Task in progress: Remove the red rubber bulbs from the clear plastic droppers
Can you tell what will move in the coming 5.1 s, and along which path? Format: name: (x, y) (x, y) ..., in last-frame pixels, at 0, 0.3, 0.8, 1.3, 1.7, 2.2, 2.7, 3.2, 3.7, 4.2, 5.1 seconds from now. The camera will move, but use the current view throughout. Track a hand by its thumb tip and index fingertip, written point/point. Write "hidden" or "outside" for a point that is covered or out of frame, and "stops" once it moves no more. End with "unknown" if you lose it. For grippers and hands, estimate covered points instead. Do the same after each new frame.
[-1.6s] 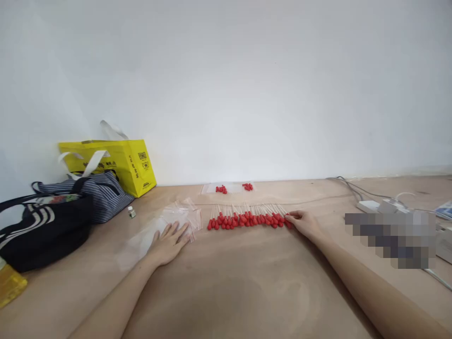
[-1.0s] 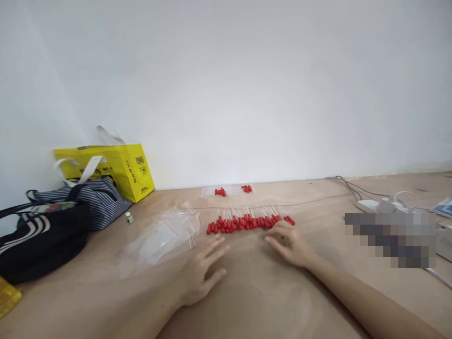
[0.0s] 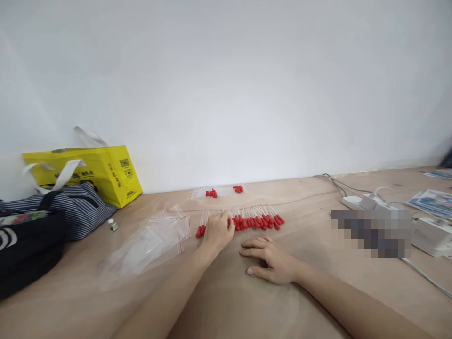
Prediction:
red rubber bulb: hidden (218, 245) (221, 251) (224, 252) (224, 255) (213, 246) (206, 246) hidden hidden hidden hidden
clear dropper tube: hidden (235, 231) (231, 249) (231, 251) (231, 254) (237, 239) (246, 243) (242, 249) stops
red rubber bulb: hidden hidden hidden hidden hidden hidden hidden hidden hidden (212, 246) (225, 251)
clear dropper tube: hidden hidden hidden hidden hidden hidden hidden hidden hidden (229, 239) (232, 250)
left hand: (229, 222)/(230, 223) (212, 250)/(214, 252) (218, 256)/(222, 253) (224, 253)/(227, 255) (222, 255)/(222, 263) (214, 247)/(219, 246) (216, 248)/(206, 248) (219, 240)/(217, 235) (232, 228)/(232, 227) (207, 251)/(208, 249) (225, 254)/(228, 253)
right hand: (250, 278)/(238, 256) (251, 247)/(247, 226) (231, 251)/(228, 249) (233, 251)/(229, 253) (234, 254)/(234, 257) (248, 244)/(238, 240) (252, 243)/(246, 247) (244, 249)/(240, 249) (255, 231)/(257, 242) (246, 244)/(238, 229) (235, 251)/(233, 252)

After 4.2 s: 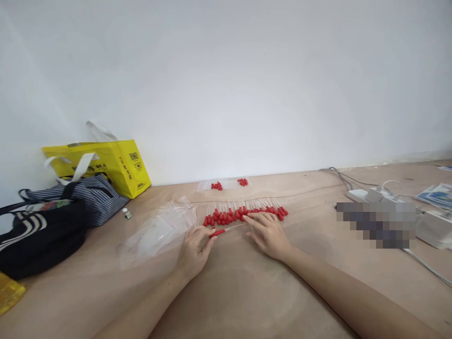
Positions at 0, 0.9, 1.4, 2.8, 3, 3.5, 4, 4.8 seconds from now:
red rubber bulb: (218, 233) (230, 238) (232, 241) (212, 235) (211, 230) stops
clear dropper tube: (235, 226) (236, 233) (236, 236) (240, 229) (239, 229) (235, 235) stops
red rubber bulb: hidden hidden hidden hidden hidden hidden (222, 216) (230, 238)
left hand: (214, 238)/(215, 236) (230, 240)/(233, 240) (226, 241)/(233, 244) (213, 229)/(207, 235) (206, 225)/(207, 232) (229, 225)/(226, 218) (222, 218)/(224, 216) (225, 248)/(224, 242)
right hand: (250, 232)/(243, 219) (240, 238)/(238, 239) (242, 240)/(241, 243) (253, 233)/(246, 233) (250, 235)/(245, 236) (255, 229)/(250, 229) (259, 223)/(257, 228) (245, 238)/(242, 239)

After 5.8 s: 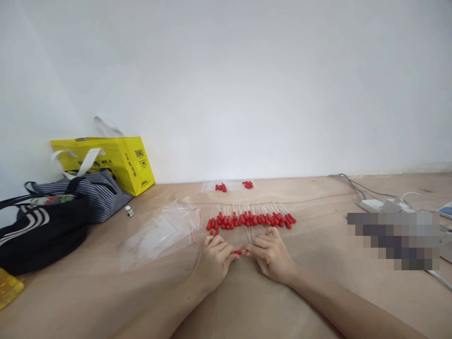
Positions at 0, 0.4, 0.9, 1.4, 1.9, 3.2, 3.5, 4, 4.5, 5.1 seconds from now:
red rubber bulb: (238, 252) (229, 250) (236, 249) (240, 246) (245, 243) (264, 231) hidden hidden hidden hidden
clear dropper tube: (246, 252) (247, 248) (258, 233) (250, 242) hidden (253, 245) stops
red rubber bulb: hidden hidden hidden hidden hidden (214, 238) (224, 238) (233, 248) (236, 251) (217, 237)
clear dropper tube: hidden hidden hidden hidden hidden (231, 223) (238, 224) (244, 246) (244, 251) (255, 227)
left hand: (237, 252)/(235, 258) (231, 248)/(231, 256) (236, 251)/(242, 247) (240, 247)/(241, 249) (247, 255)/(242, 242) (222, 234)/(228, 229) (220, 243)/(225, 239) (228, 252)/(236, 248) (234, 251)/(238, 255) (216, 236)/(221, 234)
right hand: (251, 250)/(246, 254) (256, 247)/(252, 251) (269, 242)/(257, 235) (256, 241)/(249, 241) (252, 242)/(248, 246) (268, 232)/(270, 239) (270, 228)/(272, 231) (245, 245)/(239, 244) (246, 249)/(245, 253) (267, 236)/(254, 226)

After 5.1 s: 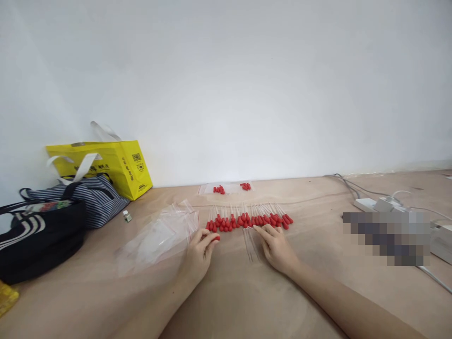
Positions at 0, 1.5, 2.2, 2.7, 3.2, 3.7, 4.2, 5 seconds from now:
red rubber bulb: (215, 239) (179, 231) (179, 231) (179, 231) (179, 231) (179, 231) (179, 232) (199, 234)
clear dropper tube: (253, 229) (260, 243) stops
red rubber bulb: hidden hidden (245, 238) (235, 257) (224, 252) (198, 236) (205, 239) (205, 239)
clear dropper tube: hidden hidden (254, 234) (244, 256) (250, 248) (257, 236) (254, 244) hidden
left hand: (215, 239)/(220, 237) (251, 217)/(246, 217) (239, 237)/(240, 242) (237, 256)/(238, 261) (226, 253)/(228, 260) (200, 236)/(200, 234) (182, 232)/(181, 229) (203, 233)/(205, 234)
right hand: (265, 237)/(252, 227) (266, 232)/(261, 234) (258, 238)/(252, 224) (250, 253)/(242, 256) (256, 248)/(251, 252) (266, 239)/(255, 233) (258, 239)/(252, 241) (267, 218)/(268, 221)

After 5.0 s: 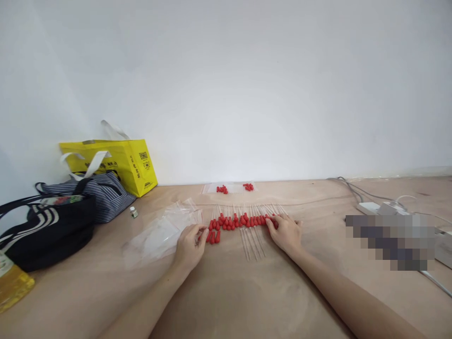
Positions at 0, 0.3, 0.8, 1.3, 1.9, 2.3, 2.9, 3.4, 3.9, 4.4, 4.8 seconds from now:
red rubber bulb: hidden (232, 241) (230, 242) (236, 254) (237, 257) (219, 246) (234, 242) (242, 241) (199, 223) hidden hidden
clear dropper tube: hidden (246, 231) (244, 235) (245, 254) (245, 256) (258, 228) (259, 241) (256, 243) hidden hidden hidden
left hand: (207, 231)/(208, 231) (244, 239)/(246, 241) (234, 243)/(237, 236) (236, 255)/(236, 260) (234, 257)/(235, 267) (222, 252)/(221, 254) (231, 252)/(236, 248) (235, 251)/(244, 242) (202, 223)/(201, 233) (217, 218)/(213, 222) (223, 215)/(221, 222)
right hand: (269, 219)/(270, 222) (261, 229)/(259, 229) (252, 241)/(249, 227) (251, 251)/(247, 255) (251, 254)/(249, 257) (269, 236)/(258, 228) (264, 240)/(257, 241) (263, 240)/(254, 237) (269, 233)/(262, 230) stops

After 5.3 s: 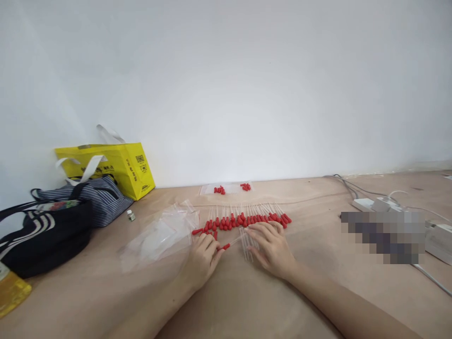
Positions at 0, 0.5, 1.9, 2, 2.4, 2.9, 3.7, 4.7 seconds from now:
red rubber bulb: (224, 248) (233, 252) (234, 256) (234, 256) (225, 245) (194, 224) (197, 233) (197, 233)
clear dropper tube: (239, 238) (242, 251) (242, 254) (242, 255) (259, 229) (257, 240) (256, 242) hidden
left hand: (221, 249)/(220, 254) (235, 255)/(238, 247) (228, 255)/(234, 260) (228, 255)/(234, 261) (222, 247)/(226, 246) (192, 228)/(191, 223) (201, 217)/(198, 220) (222, 247)/(222, 252)
right hand: (251, 245)/(245, 231) (246, 250)/(239, 251) (249, 253)/(247, 258) (249, 254)/(247, 258) (265, 237)/(256, 232) (263, 239)/(256, 243) (261, 237)/(255, 236) (258, 240)/(251, 228)

